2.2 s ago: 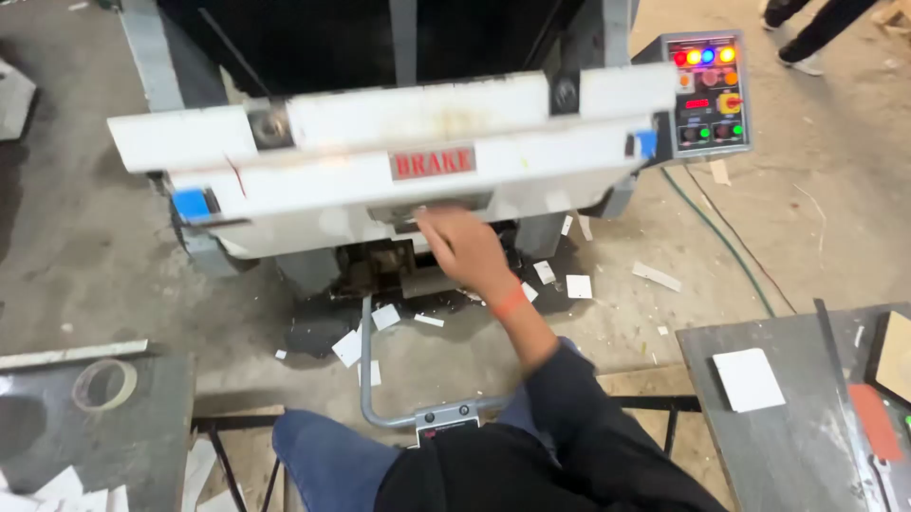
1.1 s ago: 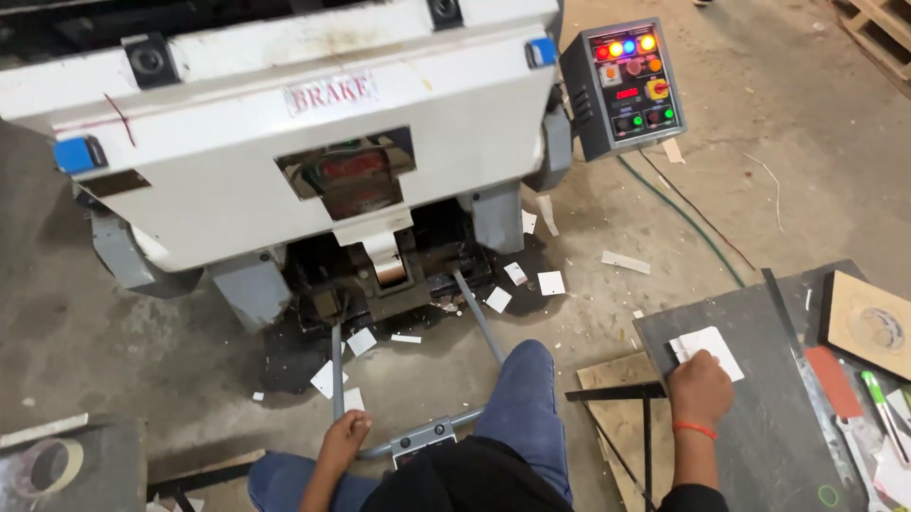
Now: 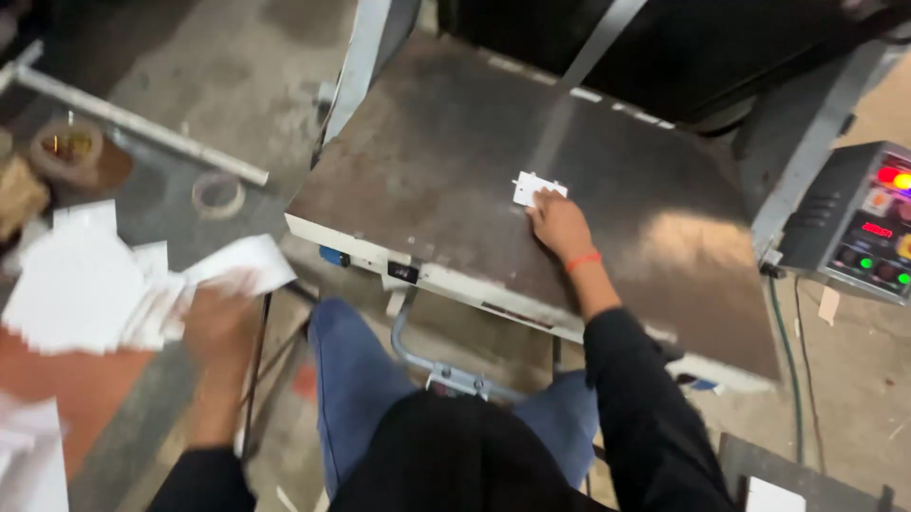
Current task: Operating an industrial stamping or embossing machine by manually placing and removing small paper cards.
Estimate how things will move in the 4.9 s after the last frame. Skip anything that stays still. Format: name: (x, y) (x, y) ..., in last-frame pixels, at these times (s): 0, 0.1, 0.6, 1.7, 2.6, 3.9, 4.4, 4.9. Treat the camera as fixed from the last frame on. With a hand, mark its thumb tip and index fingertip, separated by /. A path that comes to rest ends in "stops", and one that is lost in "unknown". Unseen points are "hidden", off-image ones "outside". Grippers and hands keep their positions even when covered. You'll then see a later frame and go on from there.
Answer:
small white paper card: (245, 267) (162, 276) hidden hidden hidden hidden hidden hidden
small white paper card: (538, 191) (543, 175) hidden hidden (222, 280) hidden hidden hidden
small white paper card: (777, 498) (777, 498) (777, 498) (859, 490) (542, 194) hidden (563, 156) (457, 305)
small white paper card: hidden hidden hidden (791, 498) (791, 498) outside (836, 369) (525, 230)
left hand: (241, 298)/(246, 287) (172, 319)/(177, 298) (323, 373)/(322, 359) (503, 330)/(510, 321) (246, 310)/(233, 307) (441, 359)/(444, 353) (510, 246)/(516, 250) (441, 342)/(456, 312)
right hand: (539, 205)/(534, 189) (528, 188)/(538, 172) (635, 366)/(632, 348) (847, 509)/(849, 500) (532, 208)/(537, 202) outside (826, 413)/(829, 388) (531, 257)/(520, 235)

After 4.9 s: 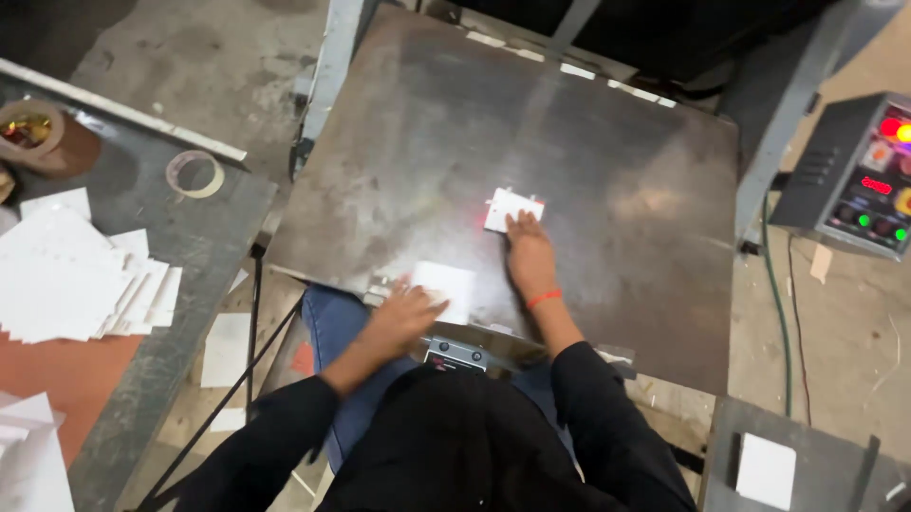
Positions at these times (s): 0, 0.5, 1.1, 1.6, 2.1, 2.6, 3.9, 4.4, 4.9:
small white paper card: (514, 212) (552, 81) hidden hidden (551, 156) (404, 293) hidden hidden hidden
small white paper card: (766, 471) (766, 471) (748, 475) (762, 490) (737, 290) (509, 211) hidden hidden (501, 235)
small white paper card: hidden hidden hidden hidden (756, 478) (756, 478) (741, 503) (785, 466) (525, 236)
left hand: (425, 328)/(442, 297) (79, 337)/(69, 322) (388, 357)/(384, 353) (430, 331)/(433, 323) (539, 233)/(529, 225) (393, 319)/(407, 302) (415, 361)/(413, 351) (431, 293)/(433, 291) (504, 303)/(502, 248)
right hand: (519, 240)/(509, 216) (520, 129)/(530, 105) (715, 457)/(732, 472) (745, 479)/(748, 483) (732, 329)/(735, 310) (514, 238)/(505, 216) (729, 495)/(740, 499) (783, 484)/(785, 473) (534, 264)/(528, 236)

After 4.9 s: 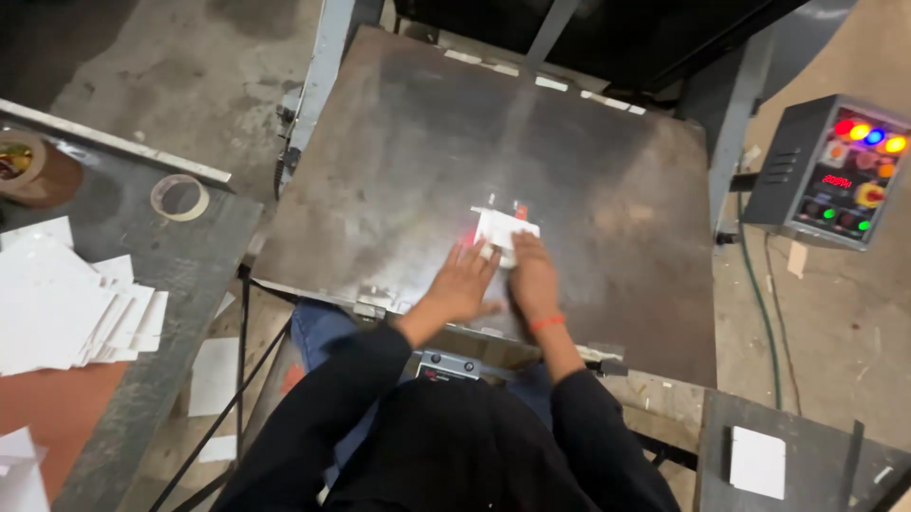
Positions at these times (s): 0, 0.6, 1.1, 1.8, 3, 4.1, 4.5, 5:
small white paper card: (518, 235) (502, 133) hidden hidden (236, 268) hidden hidden hidden
small white paper card: (757, 462) (757, 462) (757, 462) (769, 476) (512, 174) hidden hidden (527, 203)
small white paper card: hidden hidden hidden hidden (742, 472) (748, 478) (757, 461) (630, 247)
left hand: (503, 303)/(497, 249) (94, 368)/(80, 356) (274, 319)/(273, 308) (419, 337)/(421, 331) (235, 299)/(236, 286) (411, 359)/(414, 348) (414, 333)/(418, 328) (517, 233)/(517, 196)
right hand: (530, 263)/(522, 236) (482, 160)/(497, 139) (724, 399)/(735, 400) (748, 465)/(749, 473) (508, 194)/(510, 180) (728, 465)/(748, 475) (751, 457)/(750, 458) (632, 290)/(636, 254)

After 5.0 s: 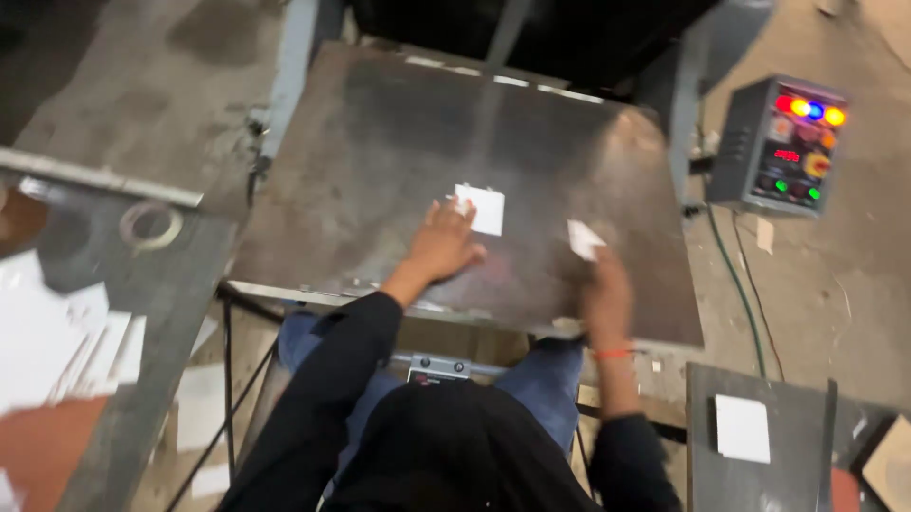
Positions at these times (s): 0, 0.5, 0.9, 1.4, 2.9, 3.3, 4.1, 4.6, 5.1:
small white paper card: (480, 209) (269, 304) hidden hidden hidden hidden hidden hidden hidden
small white paper card: (585, 240) (448, 178) hidden hidden (373, 313) hidden hidden hidden hidden
small white paper card: (742, 428) (742, 428) (755, 443) (770, 461) (440, 213) (452, 120) hidden hidden (480, 202)
small white paper card: hidden hidden hidden hidden (721, 425) (721, 425) (755, 449) (748, 436) (596, 235)
left hand: (481, 241)/(476, 205) (250, 328)/(259, 305) (69, 393)/(44, 381) (223, 360)/(222, 349) (363, 337)/(377, 320) (50, 375)/(33, 363) (346, 376)/(344, 369) (401, 358)/(403, 349) (483, 249)/(473, 209)
right hand: (598, 282)/(597, 248) (470, 196)/(461, 186) (501, 100)/(507, 79) (708, 421)/(724, 435) (465, 237)/(453, 218) (458, 142)/(476, 106) (732, 442)/(757, 448) (737, 433)/(738, 438) (614, 272)/(609, 244)

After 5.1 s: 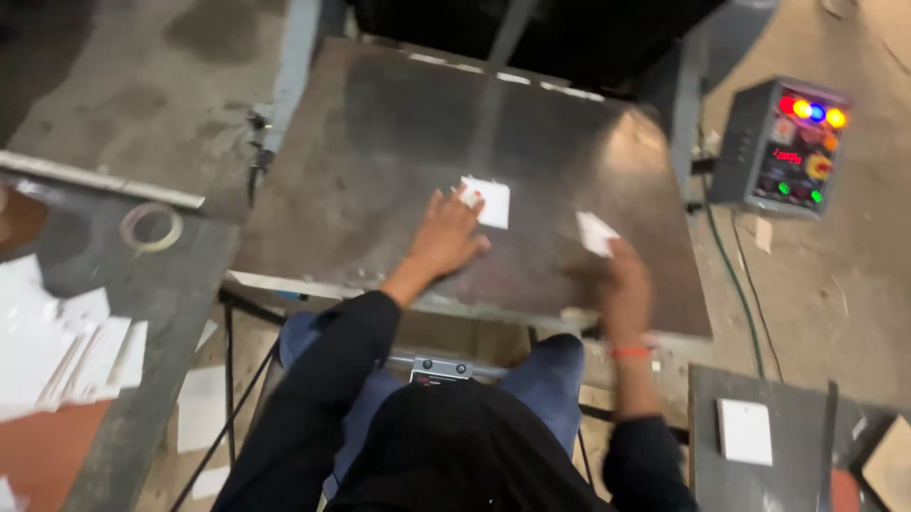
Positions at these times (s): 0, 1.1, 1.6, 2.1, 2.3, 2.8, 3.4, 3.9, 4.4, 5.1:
small white paper card: (596, 235) hidden hidden hidden (485, 95) (485, 95) (463, 252) (191, 267) hidden hidden
small white paper card: (746, 431) (746, 431) (740, 446) (740, 441) (743, 421) (750, 419) (758, 389) (491, 228) (456, 207) (489, 192)
left hand: (484, 247)/(475, 207) (76, 407)/(65, 399) (389, 370)/(385, 367) (402, 364)/(400, 358) (415, 361)/(400, 356) (432, 370)/(419, 368) (468, 306)/(461, 257) (183, 312)/(186, 292) (131, 367)/(115, 357) (462, 379)/(467, 364)
right hand: (613, 271)/(610, 244) (590, 259)/(590, 251) (727, 441)/(740, 439) (729, 437)/(741, 443) (740, 420)/(747, 429) (733, 413)/(738, 430) (758, 413)/(758, 401) (512, 255)/(504, 240) (470, 240)/(461, 222) (476, 239)/(474, 219)

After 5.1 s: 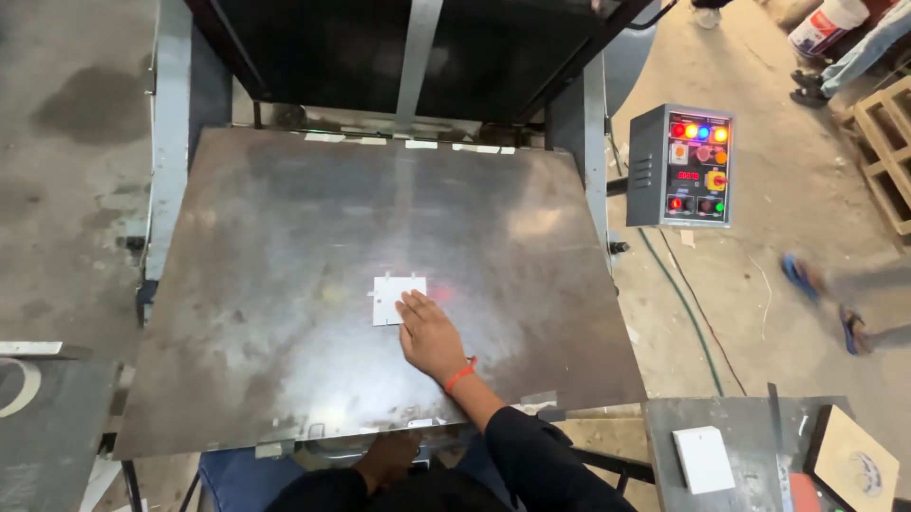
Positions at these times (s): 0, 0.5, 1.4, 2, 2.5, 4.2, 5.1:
small white paper card: (703, 459) (703, 459) (703, 459) (695, 499) (699, 483) hidden hidden
small white paper card: hidden hidden hidden hidden hidden outside (705, 495)
left hand: (415, 460)/(420, 440) (408, 466)/(405, 447) (384, 475)/(377, 468) (371, 490)/(363, 489) (376, 473)/(374, 470) unknown
right hand: (404, 325)/(399, 304) (391, 333)/(403, 301) (589, 449)/(584, 435) (681, 499)/(693, 497) (696, 494)/(703, 489) (638, 445)/(644, 441) (715, 495)/(715, 493)

